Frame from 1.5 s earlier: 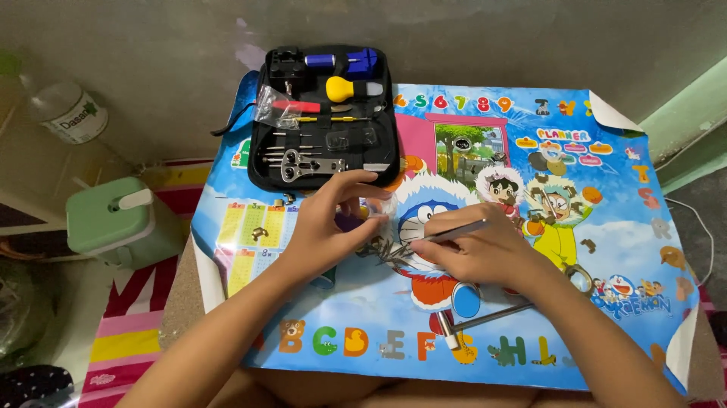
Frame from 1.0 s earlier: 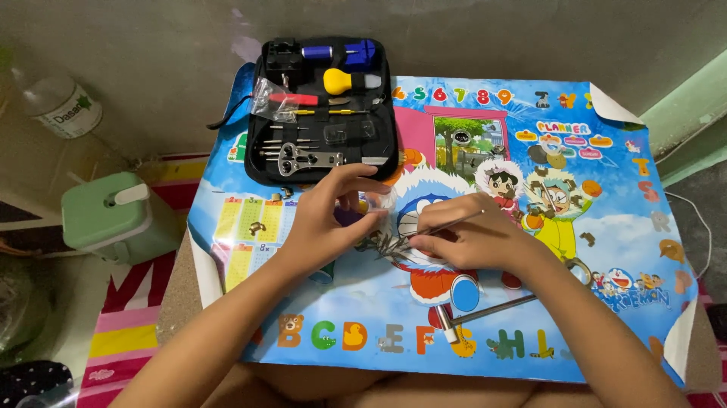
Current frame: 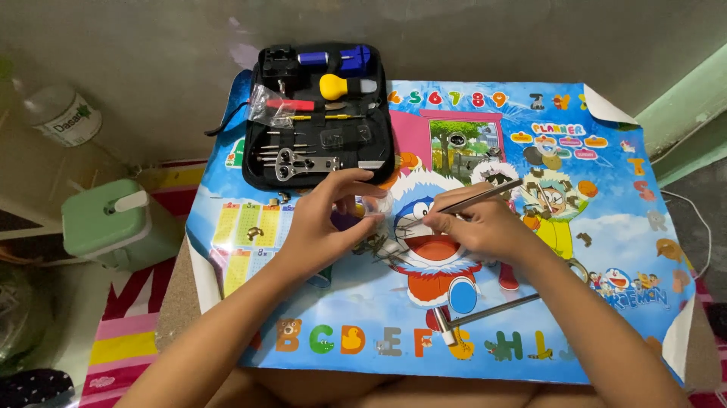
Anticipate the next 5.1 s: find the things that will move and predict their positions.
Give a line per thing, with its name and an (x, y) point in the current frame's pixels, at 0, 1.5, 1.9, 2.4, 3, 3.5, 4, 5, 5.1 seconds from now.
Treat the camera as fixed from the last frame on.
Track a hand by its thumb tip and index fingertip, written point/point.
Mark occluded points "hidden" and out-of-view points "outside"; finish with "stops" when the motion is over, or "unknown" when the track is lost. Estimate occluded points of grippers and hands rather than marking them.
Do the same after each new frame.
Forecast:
metal tweezers: (461, 205) (427, 219) (419, 214) (407, 228) (431, 200) (466, 198) (428, 228) (466, 224) (462, 225)
small clear plastic vial: (363, 206) (359, 199) (358, 197) (357, 198) (357, 198) (361, 208) (354, 193) (365, 209) (365, 209)
left hand: (378, 217)/(372, 177) (370, 208)/(364, 168) (369, 204)/(361, 167) (370, 204)/(359, 166) (369, 207)/(361, 168) (379, 218)/(375, 177) (366, 200)/(355, 165) (380, 219)/(376, 181) (380, 219)/(377, 182)
right hand: (427, 211)/(443, 240) (395, 228)/(426, 243) (396, 219)/(429, 251) (384, 228)/(414, 256) (405, 203)/(421, 249) (437, 187)/(425, 227) (396, 218)/(418, 244) (427, 200)/(440, 242) (419, 200)/(434, 240)

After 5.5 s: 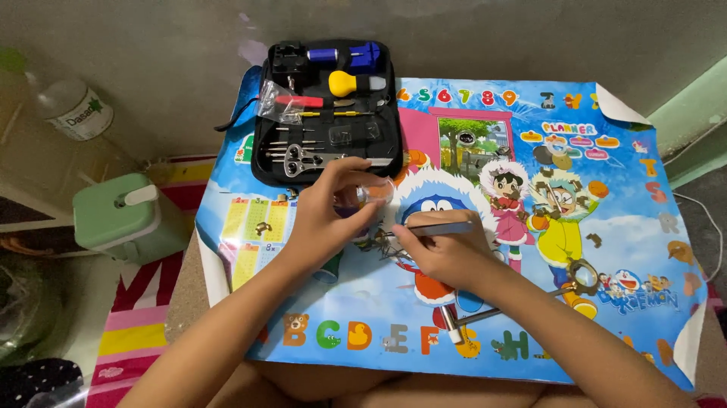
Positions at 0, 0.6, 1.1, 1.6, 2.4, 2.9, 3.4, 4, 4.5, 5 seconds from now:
metal tweezers: (429, 230) (424, 230) (481, 228) (471, 229) (419, 246) (456, 235) (465, 222) (458, 231) (435, 241) (422, 248)
left hand: (376, 201)/(369, 166) (377, 203)/(367, 165) (383, 210)/(376, 173) (384, 213)/(380, 176) (378, 206)/(368, 168) (378, 206)/(370, 171) (386, 215)/(384, 179) (382, 211)/(377, 175) stops
right hand: (397, 219)/(419, 248) (395, 225)/(414, 246) (443, 206)/(455, 249) (423, 207)/(449, 247) (388, 232)/(415, 262) (415, 217)/(442, 259) (423, 201)/(443, 243) (421, 224)/(449, 256) (405, 235)/(435, 260) (396, 237)/(425, 266)

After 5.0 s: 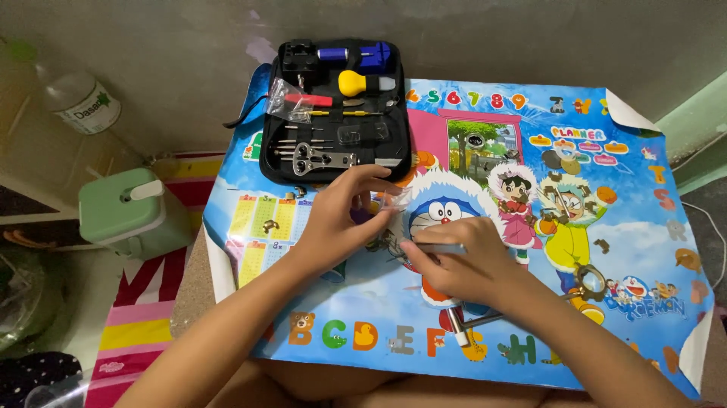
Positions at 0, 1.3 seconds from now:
metal tweezers: (432, 248) (450, 241)
small clear plastic vial: (383, 201) (375, 186)
left hand: (392, 209)/(389, 173) (383, 196)/(374, 160)
right hand: (406, 237)/(434, 266) (427, 228)/(456, 258)

